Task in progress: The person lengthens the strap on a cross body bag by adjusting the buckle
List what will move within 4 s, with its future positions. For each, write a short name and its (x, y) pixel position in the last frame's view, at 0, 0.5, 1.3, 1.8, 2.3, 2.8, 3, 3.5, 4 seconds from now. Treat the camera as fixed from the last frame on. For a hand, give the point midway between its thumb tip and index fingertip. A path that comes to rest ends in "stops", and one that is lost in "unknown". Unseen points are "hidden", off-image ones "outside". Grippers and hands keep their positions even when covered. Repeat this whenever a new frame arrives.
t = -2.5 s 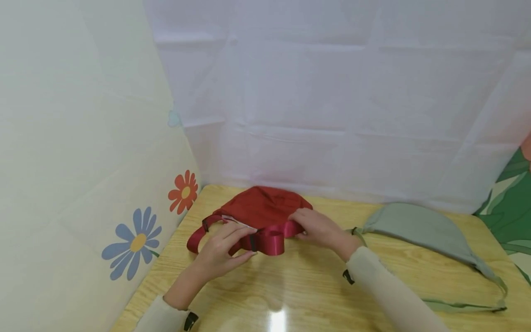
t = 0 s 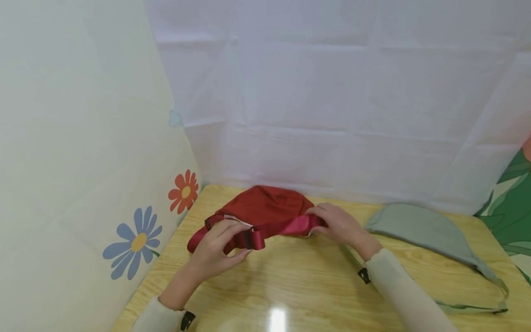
left hand: (234, 237) (233, 237) (231, 232) (235, 246) (239, 265) (240, 278) (242, 281) (241, 287) (242, 287)
right hand: (290, 222) (301, 214) (309, 208) (307, 216) (303, 234) (304, 248) (306, 251) stops

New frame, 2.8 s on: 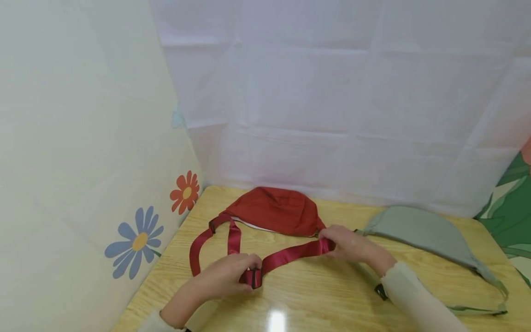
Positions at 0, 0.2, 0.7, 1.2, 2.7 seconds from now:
left hand: (240, 278) (242, 281) (241, 287) (242, 287) (210, 214)
right hand: (304, 249) (306, 252) (307, 257) (303, 255) (237, 299)

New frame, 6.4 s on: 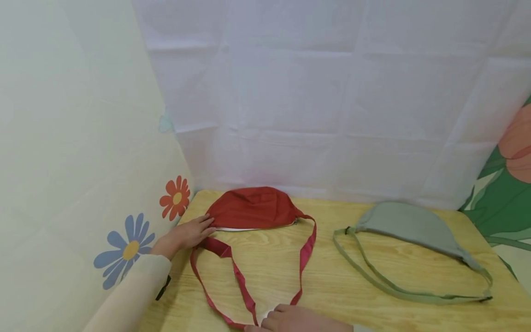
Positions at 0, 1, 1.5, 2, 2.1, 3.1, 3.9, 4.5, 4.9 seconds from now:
left hand: (200, 223) (239, 225) (268, 232) (289, 237) (295, 238) (322, 241) (329, 242) (341, 253) (350, 257)
right hand: outside (281, 287) (302, 272) (321, 263) (326, 262) (360, 258) (380, 255) (392, 256) (401, 255)

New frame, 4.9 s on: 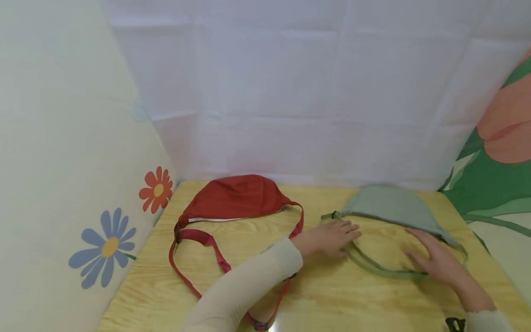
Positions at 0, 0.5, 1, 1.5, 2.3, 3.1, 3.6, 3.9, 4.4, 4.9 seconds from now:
left hand: (337, 243) (345, 250) (351, 255) (350, 261) (351, 264) (349, 258) (347, 252) (345, 250) (347, 247) (342, 245)
right hand: (386, 239) (396, 236) (409, 235) (418, 236) (426, 238) (434, 241) (435, 245) (432, 252) (427, 264) (427, 260)

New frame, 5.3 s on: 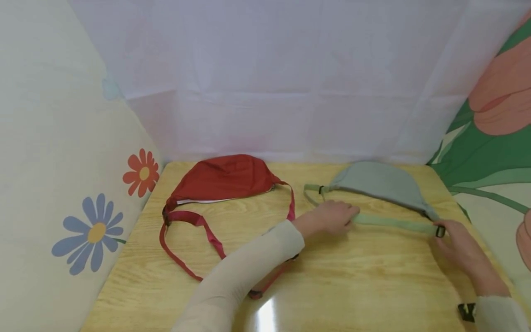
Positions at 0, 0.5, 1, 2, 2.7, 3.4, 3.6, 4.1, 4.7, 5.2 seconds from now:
left hand: (336, 218) (337, 219) (343, 226) (355, 223) (353, 219) (371, 224) (375, 227) (380, 228) stops
right hand: (415, 231) (414, 229) (413, 229) (411, 229) (399, 230) stops

